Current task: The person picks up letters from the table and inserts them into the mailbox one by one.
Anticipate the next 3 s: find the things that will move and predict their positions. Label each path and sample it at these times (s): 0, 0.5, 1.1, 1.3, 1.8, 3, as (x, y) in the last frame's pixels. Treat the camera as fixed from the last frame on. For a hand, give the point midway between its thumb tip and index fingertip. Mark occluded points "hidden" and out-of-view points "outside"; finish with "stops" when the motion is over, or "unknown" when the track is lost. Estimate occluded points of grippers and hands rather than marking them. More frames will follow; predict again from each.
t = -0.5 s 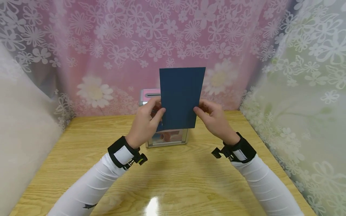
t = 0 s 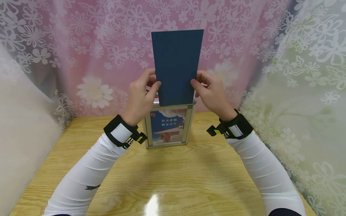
dark blue envelope: (177, 69) (170, 62) (171, 76) (172, 82) (171, 86) (169, 94)
left hand: (163, 78) (158, 68) (158, 82) (160, 88) (160, 84) (159, 93)
right hand: (193, 81) (186, 71) (185, 74) (190, 64) (186, 73) (181, 91)

